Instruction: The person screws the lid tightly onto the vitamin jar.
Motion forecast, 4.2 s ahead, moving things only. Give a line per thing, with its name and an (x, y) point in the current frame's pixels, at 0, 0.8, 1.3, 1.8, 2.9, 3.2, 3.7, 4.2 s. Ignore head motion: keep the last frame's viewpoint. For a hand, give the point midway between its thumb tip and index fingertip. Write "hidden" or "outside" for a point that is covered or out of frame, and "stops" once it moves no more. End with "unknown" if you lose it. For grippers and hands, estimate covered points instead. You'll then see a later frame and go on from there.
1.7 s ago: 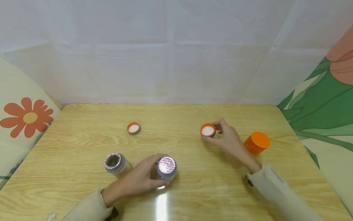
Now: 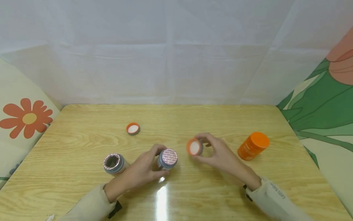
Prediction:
gray lid with orange interior: (195, 147) (191, 152) (190, 154) (188, 154) (183, 156) stops
left hand: (169, 162) (171, 163) (173, 163) (174, 163) (176, 163) stops
right hand: (196, 149) (191, 155) (189, 156) (188, 155) (181, 158) stops

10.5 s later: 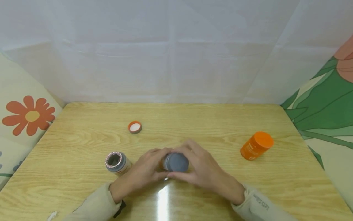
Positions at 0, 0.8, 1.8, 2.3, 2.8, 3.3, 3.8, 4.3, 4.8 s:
right hand: (170, 166) (172, 173) (176, 165) (174, 169) (172, 164) (171, 167) (171, 167) (168, 163) (165, 167)

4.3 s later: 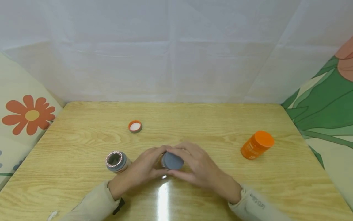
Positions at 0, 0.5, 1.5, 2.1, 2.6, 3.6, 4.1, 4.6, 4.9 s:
right hand: (168, 163) (166, 166) (168, 166) (172, 164) (169, 164) (167, 165) (171, 170) (170, 164) (170, 165)

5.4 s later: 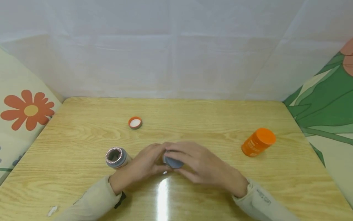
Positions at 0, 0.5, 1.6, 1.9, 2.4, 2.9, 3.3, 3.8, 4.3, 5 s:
foil-sealed vitamin jar: (164, 158) (165, 158) (194, 151) (210, 145) (218, 142) stops
gray lid with orange interior: (174, 161) (175, 159) (199, 142) (215, 135) (224, 132) stops
left hand: (176, 161) (175, 160) (177, 158) (177, 159) (176, 159) (174, 157) (171, 154) (163, 147) (141, 130) (126, 116)
right hand: (172, 165) (171, 161) (195, 145) (210, 135) (220, 131) (218, 132) (200, 137) (183, 144) (161, 152) (143, 156)

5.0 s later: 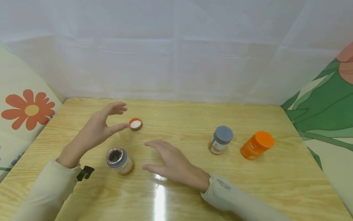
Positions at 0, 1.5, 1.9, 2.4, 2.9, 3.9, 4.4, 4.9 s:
vitamin jar with torn foil seal: (120, 161) (116, 160) (115, 160) (123, 160) (139, 158) (162, 159) (170, 158) (176, 160)
gray lid with orange interior: (136, 124) (137, 124) (136, 124) (134, 124) (135, 125) (149, 135) (154, 141) (158, 145)
left hand: (127, 116) (134, 123) (136, 125) (134, 125) (136, 128) (150, 137) (155, 144) (159, 149)
right hand: (144, 156) (116, 163) (115, 163) (126, 162) (139, 160) (162, 159) (170, 160) (174, 161)

